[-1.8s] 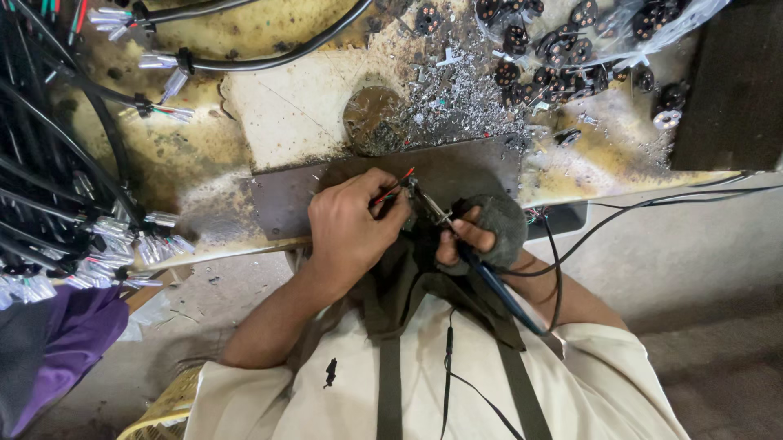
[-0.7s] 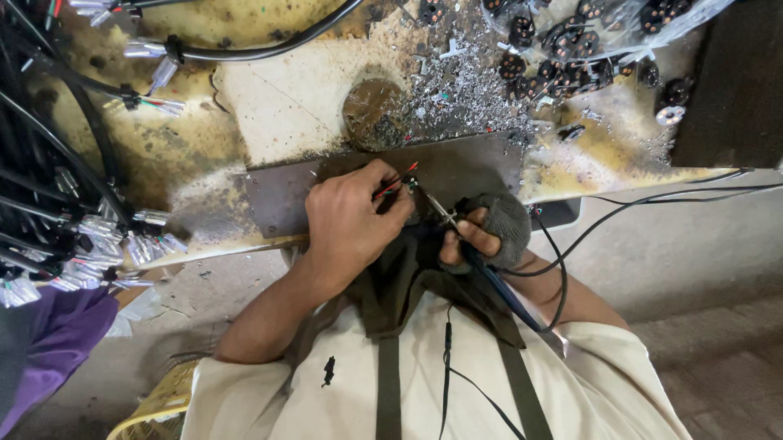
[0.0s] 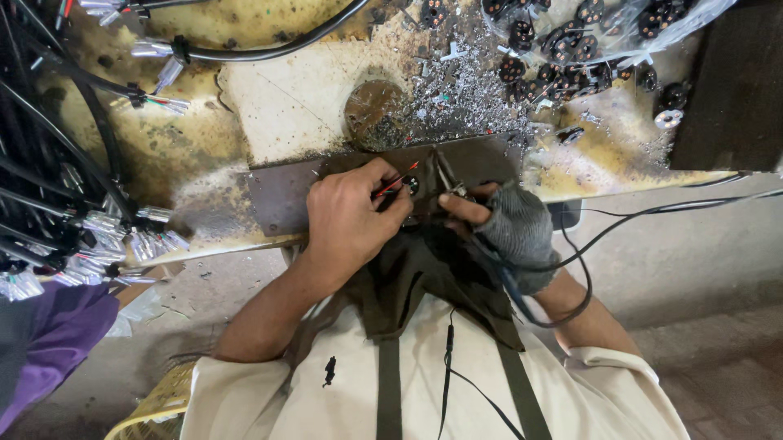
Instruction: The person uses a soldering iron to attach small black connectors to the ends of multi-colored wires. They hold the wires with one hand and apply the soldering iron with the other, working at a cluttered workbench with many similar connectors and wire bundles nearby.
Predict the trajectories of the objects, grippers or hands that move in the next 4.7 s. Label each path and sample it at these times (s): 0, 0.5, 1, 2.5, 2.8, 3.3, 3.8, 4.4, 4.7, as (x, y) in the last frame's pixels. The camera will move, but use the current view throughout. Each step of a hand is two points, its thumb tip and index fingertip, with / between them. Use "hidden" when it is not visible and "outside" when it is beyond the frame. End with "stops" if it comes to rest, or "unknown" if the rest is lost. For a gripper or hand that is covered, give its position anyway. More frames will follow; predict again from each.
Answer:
blue-handled soldering iron: (480, 241) (485, 254) (489, 250) (467, 244) (463, 244) (461, 201) (470, 217) (463, 210) (468, 211)
black cable with colored wires: (369, 204) (367, 203) (368, 201) (370, 199) (370, 201) (370, 198) (363, 205) (342, 189) (345, 175)
small round black connector: (410, 183) (408, 181) (407, 181) (411, 177) (410, 178) (409, 175) (407, 172) (375, 164) (380, 171)
left hand: (405, 189)/(392, 183) (404, 191)/(390, 184) (404, 190)/(389, 185) (406, 188)/(392, 180) (408, 188)/(394, 181) (402, 188)/(386, 181) (398, 186)/(392, 173) (362, 156)/(355, 164) (374, 152)/(361, 161)
right hand: (458, 219)/(454, 202) (455, 227)/(465, 222) (458, 224)/(473, 214) (429, 221)/(458, 220) (441, 235)/(427, 221) (413, 180)/(446, 162) (422, 183)/(458, 172) (409, 189)/(415, 185) (413, 195)/(451, 174)

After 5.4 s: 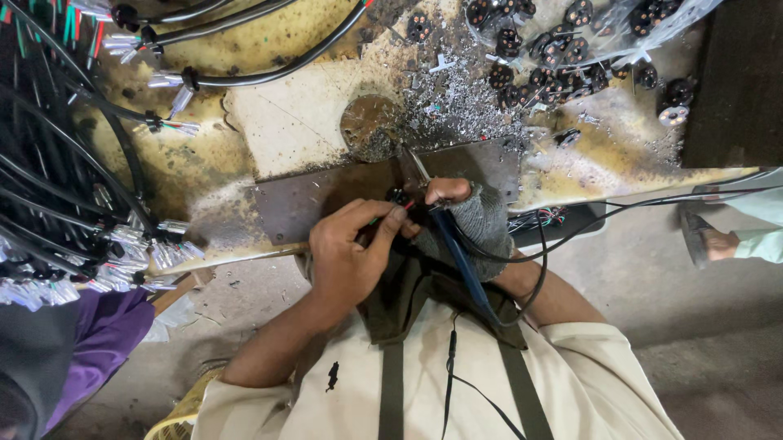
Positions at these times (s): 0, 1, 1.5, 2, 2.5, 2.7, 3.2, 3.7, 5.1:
blue-handled soldering iron: (450, 238) (487, 264) (490, 260) (497, 257) (505, 252) (490, 260) (499, 257) (502, 221) (485, 228)
black cable with colored wires: (366, 232) (379, 223) (382, 221) (381, 220) (381, 220) (382, 220) (382, 219) (382, 219) (359, 225)
small round black connector: (398, 196) (406, 196) (408, 193) (407, 193) (409, 194) (408, 194) (408, 193) (409, 192) (380, 193)
left hand: (401, 211)/(401, 210) (404, 206)/(389, 211) (406, 204)/(392, 206) (408, 201)/(391, 205) (407, 200)/(389, 205) (406, 201)/(389, 206) (405, 202)/(388, 205) (405, 200)/(390, 204) (379, 199)/(368, 206)
right hand: (415, 219)/(433, 206) (451, 231)/(464, 225) (455, 233)/(467, 229) (457, 225)/(467, 220) (464, 216)/(481, 209) (455, 225)/(465, 223) (455, 226)/(469, 222) (451, 215)/(457, 184) (488, 176)/(459, 157)

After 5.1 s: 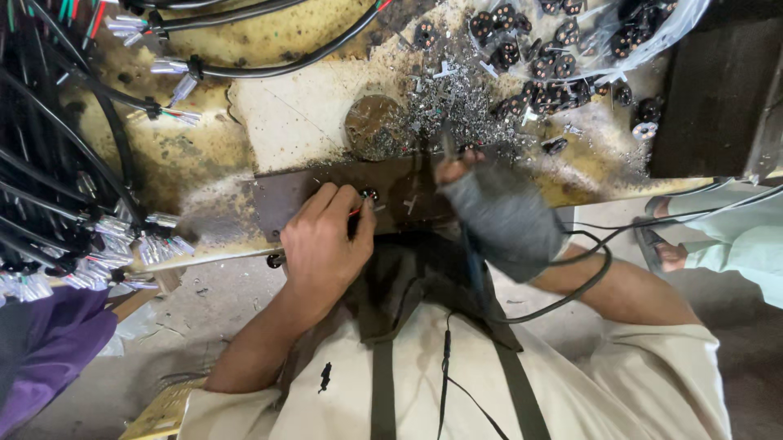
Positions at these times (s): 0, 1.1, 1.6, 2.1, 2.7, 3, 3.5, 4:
blue-handled soldering iron: (470, 232) (472, 220) (467, 216) (468, 216) (491, 215) (502, 218) (502, 211) (488, 215)
black cable with colored wires: (347, 227) (376, 223) (375, 221) (258, 73) hidden hidden hidden hidden
black cable with colored wires: (82, 76) (82, 76) (82, 76) (59, 88) (19, 109) (393, 243) (370, 227) (367, 234)
small round black connector: (369, 196) (407, 193) (405, 192) hidden hidden hidden hidden hidden
small round black connector: hidden (436, 192) (434, 192) (418, 188) stops
left hand: (368, 202)/(357, 209) (405, 201)/(392, 202) (403, 204)/(391, 203) (295, 123)/(282, 80) (95, 153)/(97, 130) (395, 257)/(390, 242) (406, 212)/(405, 200) (400, 208)/(390, 202)
right hand: (473, 183)/(448, 163) (426, 200)/(462, 177) (417, 192)/(452, 166) (416, 183)/(455, 165) (457, 183)/(478, 168) (445, 191)/(489, 171) (432, 194)/(479, 166) (417, 204)/(423, 197)

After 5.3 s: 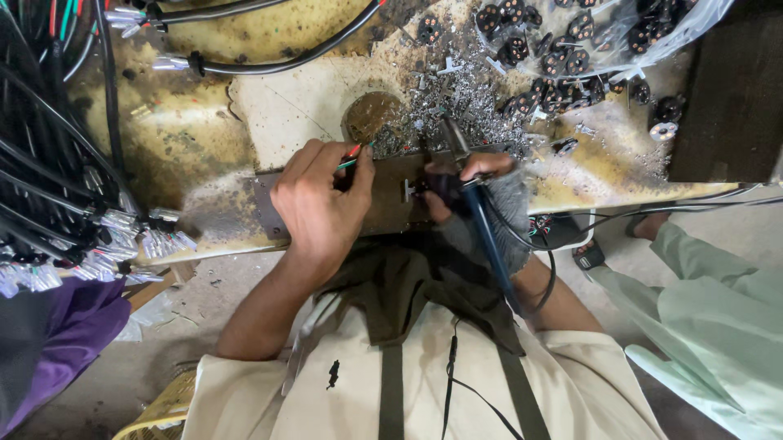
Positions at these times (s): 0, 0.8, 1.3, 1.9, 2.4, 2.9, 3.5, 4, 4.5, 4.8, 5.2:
blue-handled soldering iron: (481, 220) (498, 260) (500, 257) (486, 265) (490, 263) (474, 250) (467, 256) (456, 229) (479, 216) stops
black cable with colored wires: (336, 181) (372, 225) (378, 220) (379, 219) (379, 218) (381, 216) (379, 216) (384, 216) (374, 234) stops
left hand: (361, 151)/(349, 150) (405, 204)/(394, 202) (407, 203)/(397, 196) (408, 203)/(398, 196) (409, 200)/(399, 196) (410, 199)/(399, 194) (410, 199)/(399, 194) (409, 200)/(396, 192) (391, 209)/(407, 195) (397, 203)/(397, 191) (398, 203)/(396, 194)
right hand: (440, 190)/(452, 184) (460, 219)/(467, 214) (462, 214)/(479, 207) (452, 244)/(466, 242) (456, 234)/(470, 233) (450, 229)/(453, 216) (450, 243)/(430, 231) (434, 198)/(419, 196) (424, 209)/(458, 168) (421, 194)/(458, 174) (419, 183)/(459, 166)

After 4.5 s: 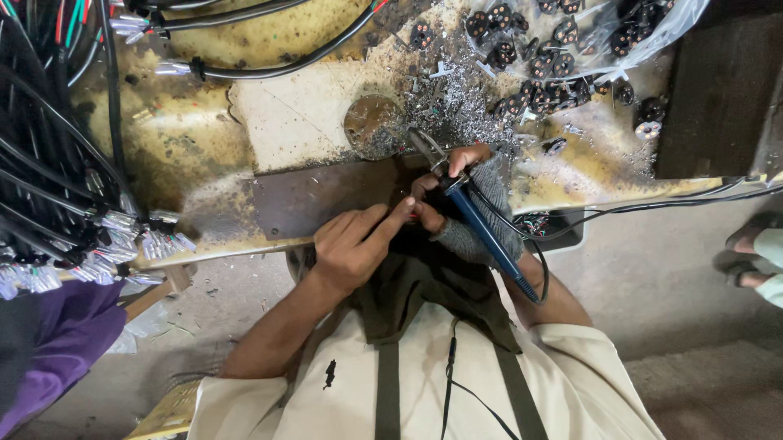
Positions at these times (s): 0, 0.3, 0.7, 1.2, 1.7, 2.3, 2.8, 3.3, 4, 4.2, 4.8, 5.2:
blue-handled soldering iron: (473, 218) (467, 223) (469, 217) (466, 217) (455, 239) (450, 228) (462, 270) (468, 267) (480, 265) (491, 259) (486, 263) (485, 263)
black cable with colored wires: (371, 237) (368, 235) (366, 235) (344, 192) (355, 230) (358, 225) (369, 224) stops
small round black connector: hidden hidden hidden (393, 176) (403, 209) (393, 196) (401, 200) stops
left hand: (387, 213)/(402, 198) (393, 206)/(392, 195) (394, 206)/(391, 197) (365, 156)/(352, 168) (382, 202)/(376, 204) (388, 209)/(381, 205) (395, 207)/(382, 210) stops
right hand: (419, 212)/(452, 172) (416, 197)/(452, 177) (414, 186)/(453, 169) (406, 202)/(418, 185) (405, 221)/(443, 198) (405, 220)/(427, 196) (426, 249)/(437, 244) (447, 223)/(469, 214) (446, 222)/(456, 224) (437, 219)/(457, 211) (449, 227)/(459, 226) (443, 237)/(454, 232)

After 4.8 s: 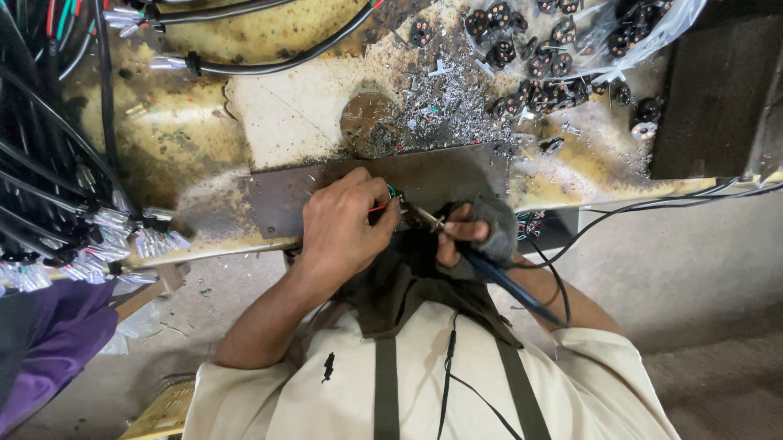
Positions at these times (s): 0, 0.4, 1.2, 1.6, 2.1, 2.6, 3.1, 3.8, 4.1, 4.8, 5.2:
blue-handled soldering iron: (482, 263) (481, 263) (500, 238) (526, 181) (498, 206) (512, 170) (481, 214) (455, 219) (460, 220) (481, 219) (503, 211)
black cable with colored wires: (369, 219) (368, 218) (369, 217) (370, 215) (368, 209) (370, 207) (370, 214) (327, 233) (275, 52) (280, 66) (280, 66)
black cable with colored wires: (106, 84) (106, 84) (106, 84) (106, 84) (106, 84) (106, 84) (106, 84) (106, 84) (106, 84) (226, 188) (378, 236)
small round black connector: hidden hidden hidden hidden hidden (469, 153) (434, 171) (418, 186) (400, 175) stops
left hand: (394, 203)/(379, 207) (393, 203)/(379, 206) (394, 202)/(379, 203) (395, 200)/(380, 202) (393, 193)/(380, 196) (395, 194)/(381, 195) (393, 197)/(379, 200) (370, 233)/(351, 200) (280, 103)/(262, 32) (236, 194)/(249, 177) (400, 227)/(385, 245)
right hand: (446, 226)/(456, 225) (440, 236)/(451, 232) (452, 230)/(451, 205) (495, 148)/(497, 145) (473, 173)/(470, 149) (466, 163)/(487, 114) (429, 171)/(464, 152) (408, 189)/(437, 174) (414, 192)/(456, 163) (449, 204)/(473, 181) (435, 191)/(486, 169)

